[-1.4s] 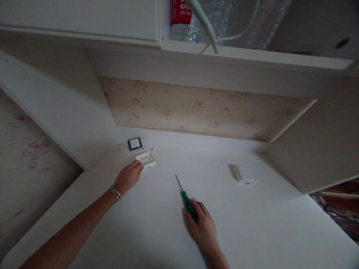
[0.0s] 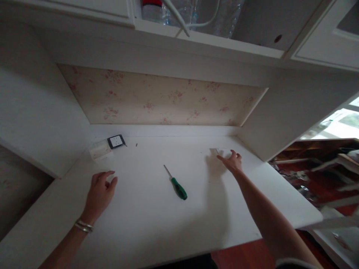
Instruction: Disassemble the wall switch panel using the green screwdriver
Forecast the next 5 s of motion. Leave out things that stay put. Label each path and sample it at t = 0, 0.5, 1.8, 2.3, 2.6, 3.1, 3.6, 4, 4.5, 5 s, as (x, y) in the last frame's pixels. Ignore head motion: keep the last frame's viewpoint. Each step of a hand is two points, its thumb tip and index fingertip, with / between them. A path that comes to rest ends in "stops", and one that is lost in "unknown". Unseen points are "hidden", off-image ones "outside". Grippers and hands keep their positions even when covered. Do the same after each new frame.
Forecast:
green screwdriver: (176, 185) (176, 185) (176, 185) (176, 185) (176, 185) (176, 187) (188, 183) (193, 182) (190, 181) (188, 182)
black and white switch body: (222, 157) (215, 155) (163, 194) (162, 199) (161, 195) (161, 193) stops
white switch cover frame: (223, 155) (216, 153) (162, 192) (158, 186) (135, 171) (105, 170) stops
left hand: (119, 180)/(117, 174) (156, 182)/(157, 177) (156, 206)/(154, 181) (155, 198)/(149, 178) (140, 179)/(129, 170) (111, 176)/(93, 173) (124, 178)/(116, 169) (164, 204)/(161, 180) (166, 199)/(164, 181) (166, 201)/(164, 182)
right hand: (218, 156)/(232, 151) (213, 158)/(224, 154) (172, 208)/(172, 196) (172, 208)/(172, 194) (174, 207)/(173, 198) (180, 199)/(185, 186) (197, 184)/(196, 180) (208, 168)/(200, 170) (198, 168)/(194, 172) (196, 173)/(195, 176)

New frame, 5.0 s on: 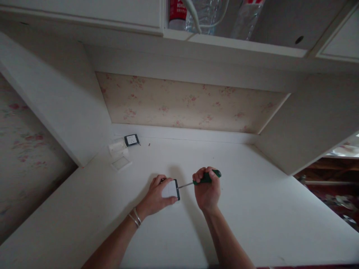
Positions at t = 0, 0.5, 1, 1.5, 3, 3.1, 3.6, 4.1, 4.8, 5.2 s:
green screwdriver: (200, 179) (202, 181) (202, 181) (201, 179) (202, 181) (202, 182) (204, 181) (203, 184) (188, 176) (195, 177)
right hand: (209, 172)/(208, 175) (207, 179)/(208, 175) (204, 180)/(206, 176) (203, 172)/(202, 175) (202, 177)/(204, 174) (202, 179)/(204, 176) (213, 176)/(209, 175) (208, 179)/(208, 178) (179, 178)/(180, 178) (193, 172)/(195, 173)

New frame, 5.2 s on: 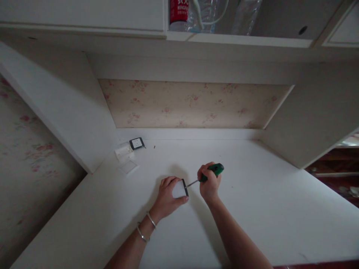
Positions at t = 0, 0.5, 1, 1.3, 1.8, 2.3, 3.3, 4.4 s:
right hand: (204, 171)/(206, 172) (214, 171)/(214, 175) (214, 172)/(213, 176) (212, 172)/(214, 174) (204, 177)/(209, 174) (212, 170)/(213, 176) (209, 185)/(211, 179) (205, 171)/(205, 174)

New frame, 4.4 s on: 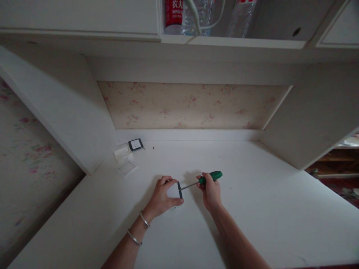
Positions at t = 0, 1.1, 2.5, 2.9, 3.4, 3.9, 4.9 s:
green screwdriver: (204, 180) (205, 182) (205, 182) (202, 183) (199, 184) (197, 185) (198, 188)
white rocker cap: (176, 191) (176, 191) (171, 185) (147, 178) (141, 177) (134, 176) (134, 176)
left hand: (182, 202)/(179, 183) (183, 202)/(180, 183) (178, 189)/(173, 175) (155, 179)/(150, 171) (157, 184)/(158, 176) (169, 202)/(170, 183) (170, 201)/(170, 183)
right hand: (203, 172)/(203, 175) (204, 172)/(203, 176) (208, 171)/(206, 177) (204, 173)/(202, 178) (204, 177)/(203, 178) (200, 177)/(199, 180) (198, 180)/(198, 185)

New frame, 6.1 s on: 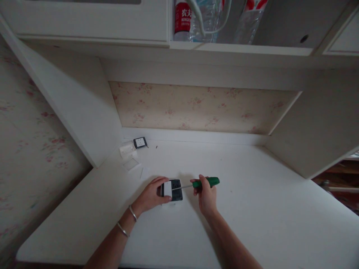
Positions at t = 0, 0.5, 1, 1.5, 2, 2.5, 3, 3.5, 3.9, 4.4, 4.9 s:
green screwdriver: (198, 184) (198, 184) (197, 183) (201, 182) (208, 179) (199, 176) (173, 166) (165, 171) (162, 171) (170, 169) (166, 170)
white rocker cap: (168, 188) (168, 188) (167, 187) (150, 178) (152, 175) (154, 173) stops
left hand: (170, 199)/(171, 182) (169, 199)/(171, 181) (169, 196)/(169, 180) (156, 180)/(152, 170) (156, 176)/(157, 171) (169, 201)/(169, 181) (172, 200)/(171, 181) stops
right hand: (201, 175)/(199, 181) (201, 176)/(196, 182) (201, 174)/(199, 180) (206, 174)/(203, 179) (212, 175)/(212, 177) (206, 162)/(207, 164) (178, 151)/(172, 160) (166, 160)/(162, 166) (157, 167)/(158, 166) (168, 162)/(168, 160) (161, 168)/(167, 161)

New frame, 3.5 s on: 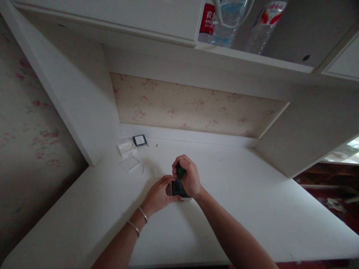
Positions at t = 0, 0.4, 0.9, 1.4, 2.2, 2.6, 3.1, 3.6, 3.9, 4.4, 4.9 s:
right hand: (182, 160)/(177, 166) (174, 167)/(173, 165) (182, 162)/(181, 160) (175, 168)/(178, 161) (185, 171)/(179, 167) (181, 169)/(179, 169) (181, 166)/(175, 165) (181, 165)/(180, 165) (185, 160)/(183, 162) (184, 163)/(182, 165) (187, 169)/(180, 169)

